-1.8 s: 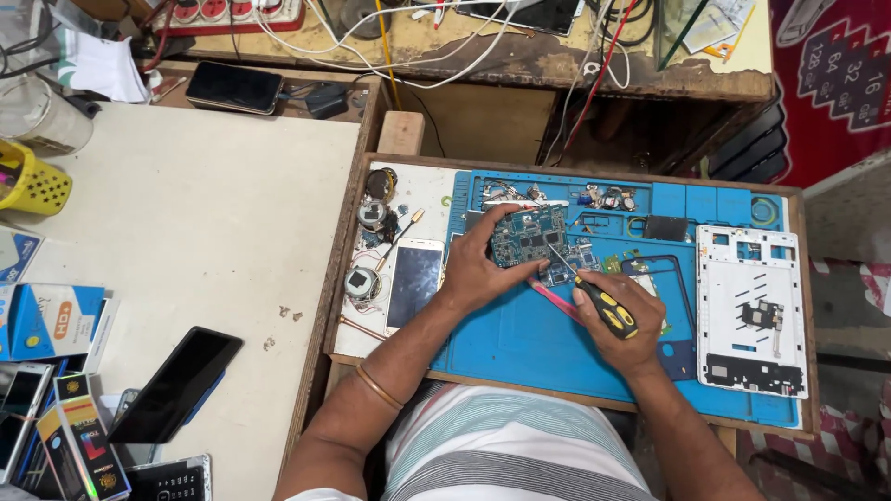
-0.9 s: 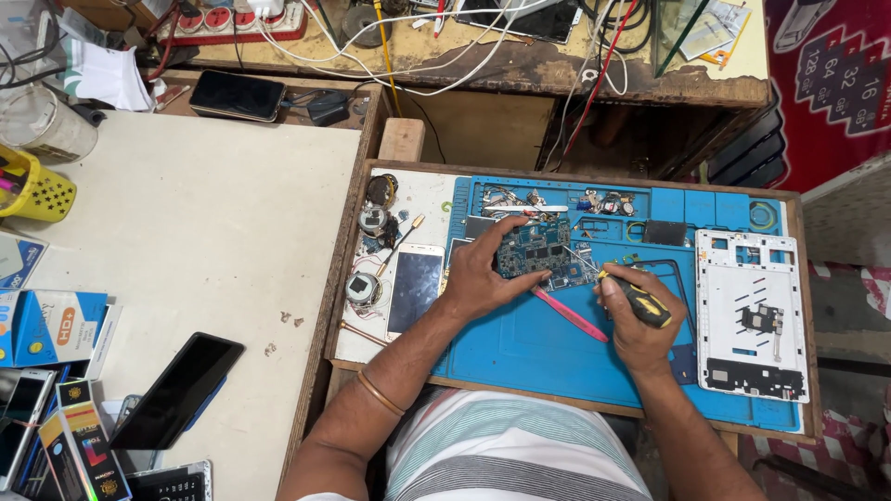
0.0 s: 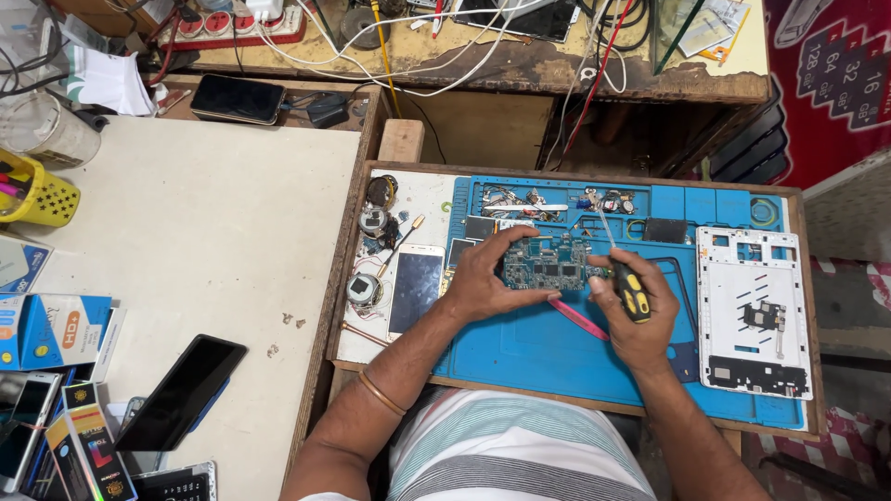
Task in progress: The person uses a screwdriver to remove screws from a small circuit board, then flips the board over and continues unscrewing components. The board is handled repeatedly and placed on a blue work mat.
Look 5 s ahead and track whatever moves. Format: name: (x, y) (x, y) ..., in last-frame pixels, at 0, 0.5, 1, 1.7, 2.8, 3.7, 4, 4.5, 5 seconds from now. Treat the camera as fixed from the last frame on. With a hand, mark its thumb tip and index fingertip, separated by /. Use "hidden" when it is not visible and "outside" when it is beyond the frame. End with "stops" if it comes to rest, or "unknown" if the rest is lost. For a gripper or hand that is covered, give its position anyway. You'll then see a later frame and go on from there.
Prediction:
blue-green circuit board: (546, 264) (561, 270) (558, 277) (565, 276) (561, 271) (560, 270) (579, 260) (580, 260) (580, 271)
yellow and black screwdriver: (628, 285) (629, 285) (626, 284) (628, 283) (626, 292) (611, 294) (621, 286) (619, 284) (624, 301)
left hand: (552, 301)/(536, 231) (554, 312)/(547, 234) (552, 316)/(541, 246) (553, 314)/(545, 245) (547, 293)/(542, 238) (537, 277)/(539, 229) (541, 301)/(551, 262) (540, 297)/(542, 278) (537, 281)/(536, 272)
right hand: (596, 284)/(612, 254) (595, 282)/(603, 259) (595, 281)/(601, 258) (598, 280)/(600, 260) (594, 287)/(603, 272) (582, 292)/(584, 283) (597, 283)/(596, 275) (593, 282)/(596, 269) (592, 288)/(601, 283)

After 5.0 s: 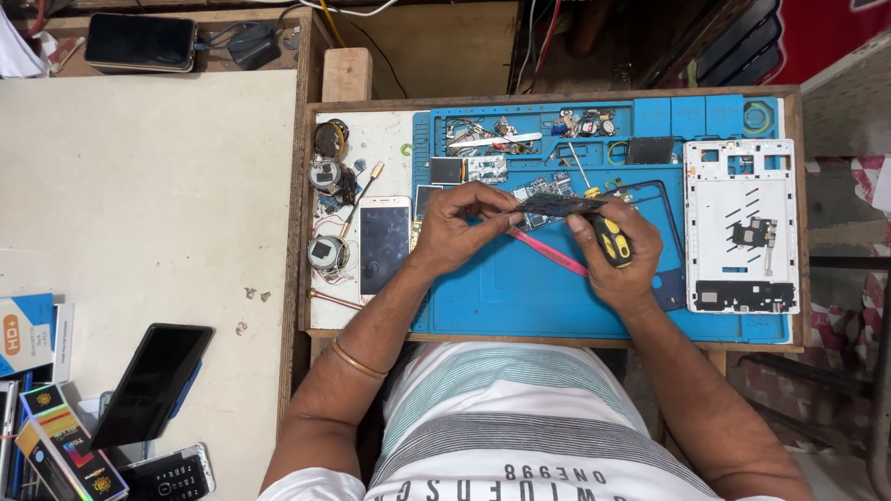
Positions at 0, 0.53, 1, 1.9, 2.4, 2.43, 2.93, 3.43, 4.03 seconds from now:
blue-green circuit board: (558, 205) (549, 195) (542, 195) (539, 205) (538, 205) (537, 205) (534, 216) stops
yellow and black screwdriver: (607, 232) (610, 215) (602, 210) (600, 216) (597, 215) (596, 214) (592, 219) stops
left hand: (513, 220)/(510, 210) (527, 248)/(519, 222) (527, 258)/(507, 158) (528, 267)/(514, 162) (526, 263)/(516, 159) (526, 264)/(516, 158) (524, 273)/(516, 169) (527, 271)/(521, 163) (524, 278)/(521, 168)
right hand: (572, 222)/(582, 215) (576, 210)/(580, 191) (574, 210)/(572, 192) (570, 218)/(566, 200) (566, 217)/(561, 200) (565, 217)/(561, 201) (562, 223)/(557, 207) (563, 223)/(557, 208) (558, 228)/(552, 213)

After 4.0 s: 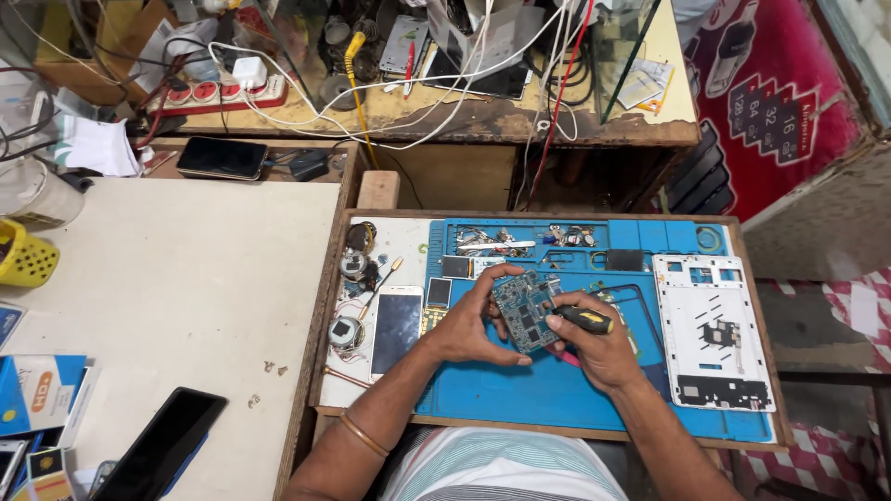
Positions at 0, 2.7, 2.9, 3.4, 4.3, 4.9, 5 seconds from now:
blue-green circuit board: (528, 312) (540, 284) (548, 279) (538, 286) (552, 288) (532, 269) (532, 268)
yellow and black screwdriver: (581, 319) (592, 298) (600, 297) (596, 300) (616, 292) (589, 322) (586, 321)
left hand: (522, 364)/(519, 269) (399, 359)/(261, 251) (524, 283)/(493, 222) (519, 286)/(515, 251) (540, 322)/(534, 255) (531, 304)/(515, 241) (529, 302)/(512, 241)
right hand: (551, 320)/(546, 309) (568, 294)/(563, 280) (575, 294)/(571, 280) (572, 296)/(569, 282) (599, 286)/(606, 270) (566, 317)/(573, 296) (562, 316)/(569, 295)

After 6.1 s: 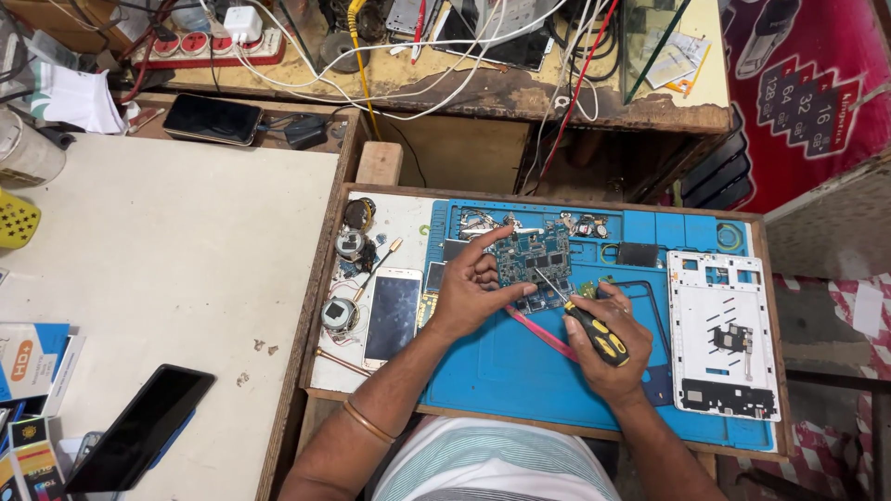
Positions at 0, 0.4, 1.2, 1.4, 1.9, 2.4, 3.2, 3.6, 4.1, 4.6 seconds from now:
yellow and black screwdriver: (593, 330) (592, 329) (592, 331) (600, 327) (600, 324) (583, 332) (587, 329) (587, 326) (613, 318) (608, 321)
left hand: (529, 292)/(512, 226) (531, 295)/(519, 237) (527, 292)/(508, 231) (517, 290)/(497, 236) (514, 281)/(492, 228) (517, 281)/(501, 236) (510, 275)/(496, 231) (515, 276)/(501, 236) (516, 280)/(509, 242) (508, 271)/(494, 231)
right hand: (568, 320)/(574, 298) (569, 320)/(576, 297) (569, 323)/(576, 303) (568, 315)/(577, 296) (572, 314)/(589, 289) (557, 326)/(568, 304) (561, 321)/(570, 298) (562, 318)/(573, 295) (589, 307)/(591, 288) (581, 311)/(586, 292)

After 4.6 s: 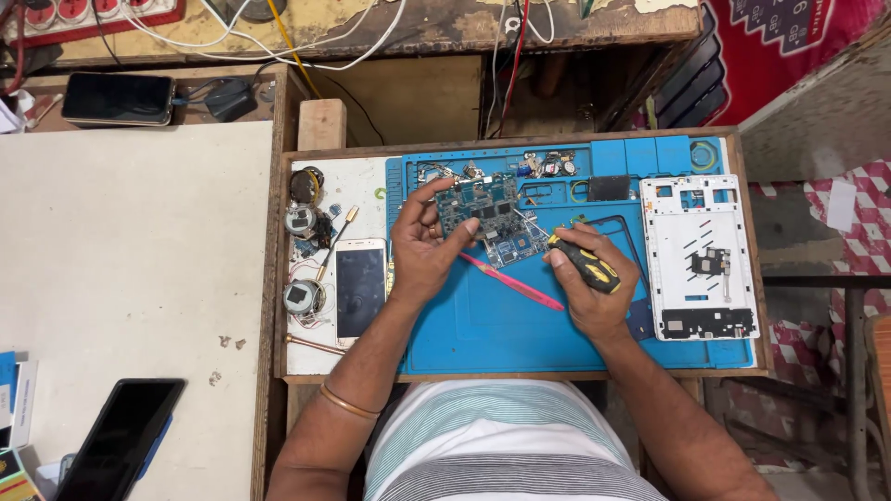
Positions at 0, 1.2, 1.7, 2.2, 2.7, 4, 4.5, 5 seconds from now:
blue-green circuit board: (477, 207) (481, 203) (487, 209) (482, 206) (490, 214) (477, 211) (476, 208) (504, 238)
yellow and black screwdriver: (582, 262) (568, 266) (566, 267) (563, 268) (580, 262) (582, 258) (575, 264) (574, 251)
left hand: (473, 223)/(452, 181) (477, 222)/(457, 177) (482, 226)/(464, 183) (477, 226)/(459, 182) (482, 232)/(470, 191) (472, 223)/(454, 178) (469, 219)/(446, 176) (487, 236)/(483, 202)
right hand: (553, 254)/(557, 233) (540, 262)/(547, 238) (540, 262)/(546, 237) (537, 264)/(545, 239) (554, 253)/(557, 233) (557, 252)/(559, 231) (549, 257)/(555, 234) (545, 248)/(547, 224)

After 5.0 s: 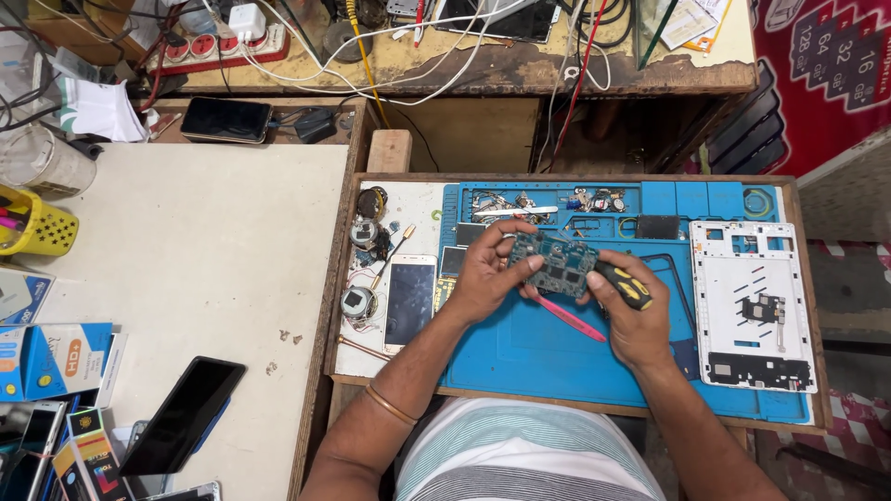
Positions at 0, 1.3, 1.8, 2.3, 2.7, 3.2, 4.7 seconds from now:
right hand: (593, 278)/(596, 255) (593, 281)/(588, 269) (581, 292)/(580, 283) stops

